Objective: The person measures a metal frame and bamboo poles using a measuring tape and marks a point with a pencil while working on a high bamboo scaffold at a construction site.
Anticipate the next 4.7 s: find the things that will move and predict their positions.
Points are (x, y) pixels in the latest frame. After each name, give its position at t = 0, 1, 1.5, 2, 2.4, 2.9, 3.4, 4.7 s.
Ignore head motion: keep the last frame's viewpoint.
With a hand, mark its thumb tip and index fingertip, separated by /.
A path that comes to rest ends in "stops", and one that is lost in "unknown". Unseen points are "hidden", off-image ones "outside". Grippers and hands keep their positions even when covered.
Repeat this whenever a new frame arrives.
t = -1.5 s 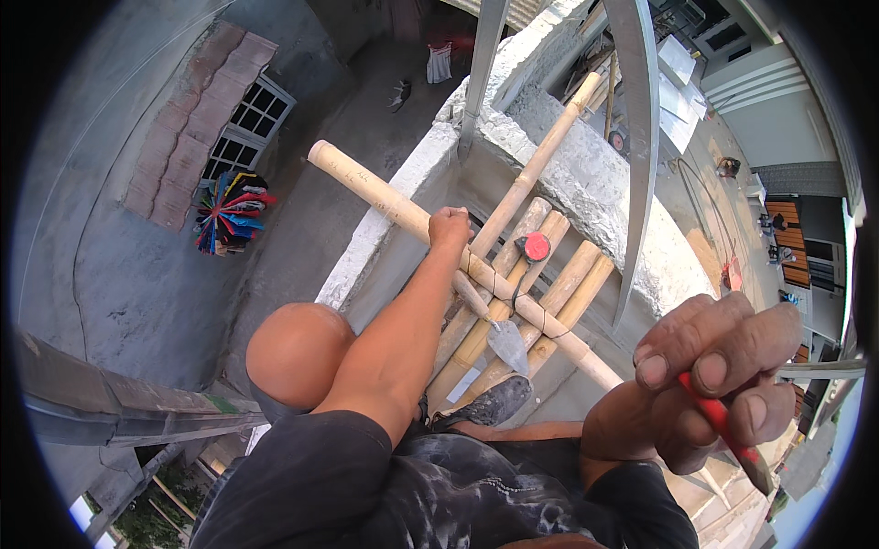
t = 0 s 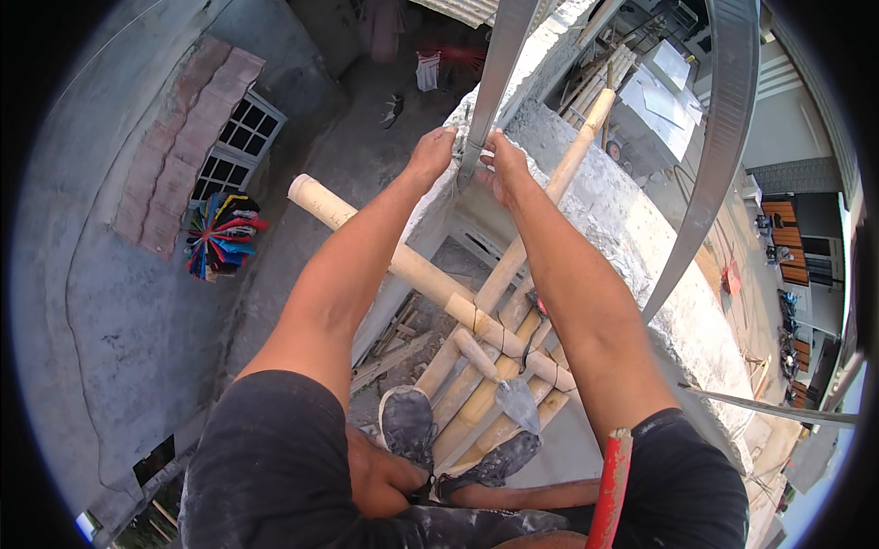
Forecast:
thin white string line: hidden (476, 150) (469, 146) (468, 159) (473, 135) (473, 166) (463, 149) (117, 168)
left hand: (444, 129)/(449, 133) (466, 136)/(465, 135) (453, 132)/(453, 134) (454, 157)/(449, 162) (462, 137)/(459, 132) (449, 164)/(451, 170) (451, 156)/(446, 154) (564, 439)/(564, 389)
right hand: (482, 130)/(470, 137) (485, 149)/(479, 145) (495, 133)/(490, 136) (490, 141)/(485, 152) (503, 127)/(503, 129) (508, 142)/(503, 156) (497, 123)/(492, 127) (509, 83)/(521, 91)

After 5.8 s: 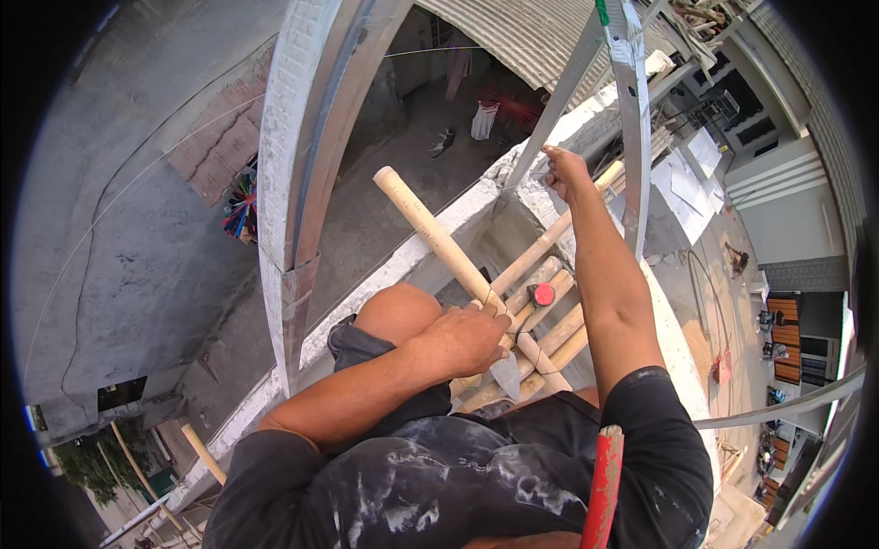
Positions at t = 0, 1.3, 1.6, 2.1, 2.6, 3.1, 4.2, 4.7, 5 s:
thin white string line: (426, 51) (541, 150) (540, 156) (539, 166) (537, 176) (533, 187) (528, 196) (518, 199) (518, 198)
left hand: (511, 358)/(517, 328) (531, 158)/(530, 162) (492, 163)/(504, 162) (510, 152)/(515, 156) (521, 161)/(523, 167) (516, 171)/(515, 171) (509, 175)/(512, 174) stops
right hand: (551, 145)/(546, 147) (571, 173)/(572, 177) (558, 171)/(560, 178) (555, 175)/(558, 182) (560, 191)/(558, 191) (556, 207)/(551, 199) (543, 224)/(540, 215) (527, 226)/(526, 217) (526, 226)/(526, 217)

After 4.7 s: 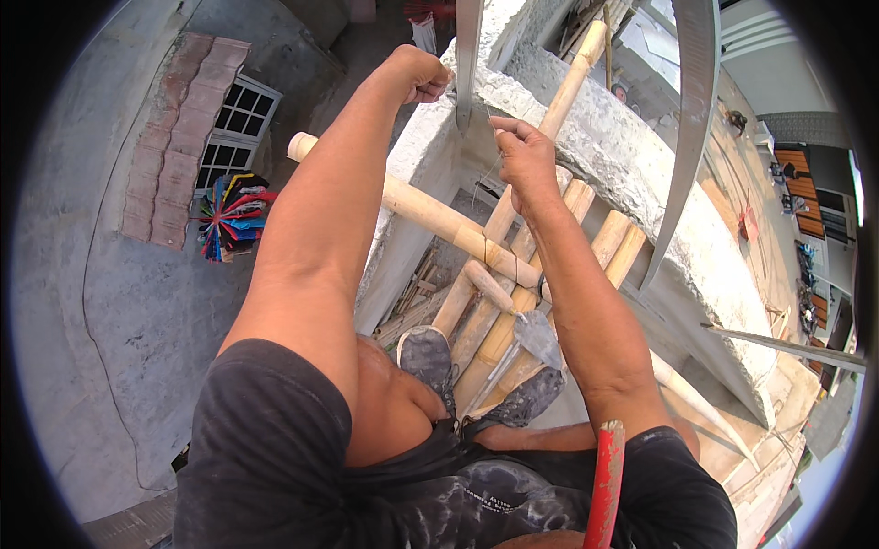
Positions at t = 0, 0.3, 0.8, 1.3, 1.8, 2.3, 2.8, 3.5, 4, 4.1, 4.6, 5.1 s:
thin white string line: (472, 102) (471, 100) (460, 110) (419, 117) (413, 93) (442, 41) (465, 40) (466, 52) (472, 69) (452, 75) (466, 40) (472, 22)
left hand: (453, 74)/(451, 76) (447, 76)/(445, 77) (452, 70)/(452, 70) (442, 101)/(433, 103) (416, 78)/(420, 83) (422, 35)/(412, 36) (439, 38)/(446, 29) (455, 34)/(441, 48) (460, 72)/(458, 71) (439, 73)/(443, 77) (435, 22)/(436, 34) (471, 18)/(467, 27)
right hand: (499, 135)/(492, 122) (498, 135)/(492, 122) (477, 148)/(468, 136) (423, 138)/(414, 111) (427, 112)/(424, 104) (462, 39)/(460, 40) (461, 43)/(464, 42) (492, 59)/(489, 55) (473, 71)/(466, 69) (464, 74)/(457, 68) (508, 43)/(501, 36) (496, 12)/(492, 17)

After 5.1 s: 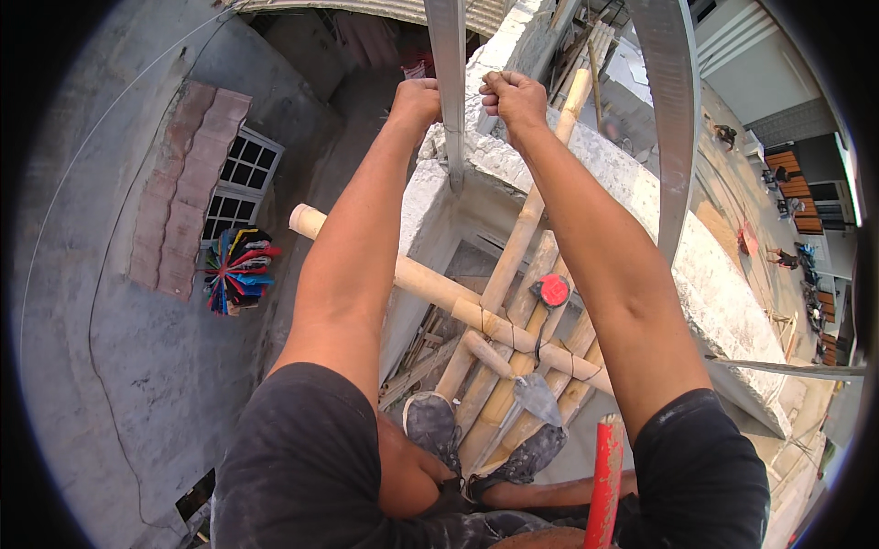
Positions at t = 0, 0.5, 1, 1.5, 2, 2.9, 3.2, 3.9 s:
thin white string line: (461, 89) (458, 135) (454, 137) (434, 132) (460, 119) stops
left hand: (460, 86)/(456, 95) (454, 149)/(453, 138) (448, 143)/(446, 132) (430, 123)/(429, 121) (449, 91)/(457, 95) (452, 118)/(456, 110) (449, 116)/(453, 106) (423, 115)/(426, 97)
right hand: (484, 77)/(480, 82) (471, 141)/(469, 136) (448, 147)/(450, 147) (444, 141)/(449, 137) (456, 84)/(455, 86) (485, 118)/(476, 119) (458, 123)/(461, 108) (534, 263)/(544, 228)

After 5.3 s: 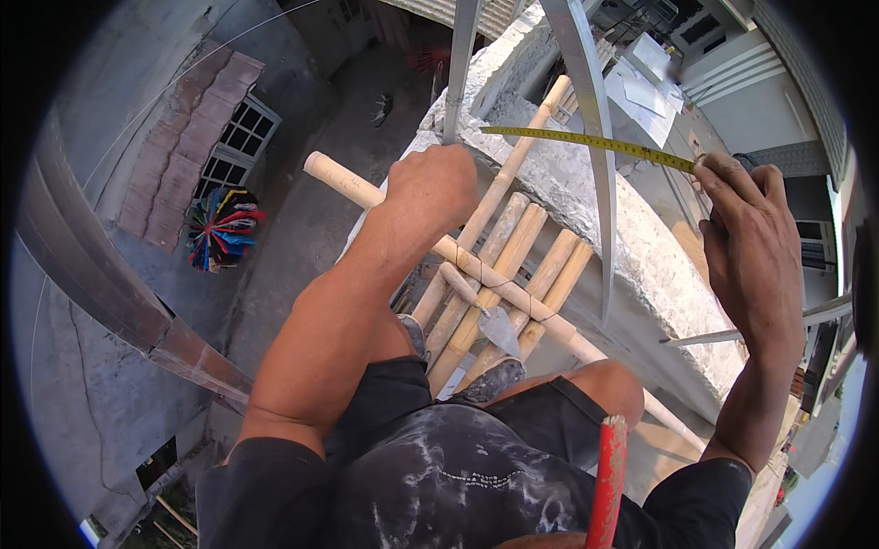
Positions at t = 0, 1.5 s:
red carpenter pencil: (608, 482) (520, 309)
red tape measure with yellow blade: (711, 174) (447, 67)
left hand: (467, 185)/(451, 187) (493, 371)/(521, 319)
right hand: (719, 224)/(708, 174) (445, 68)/(451, 71)

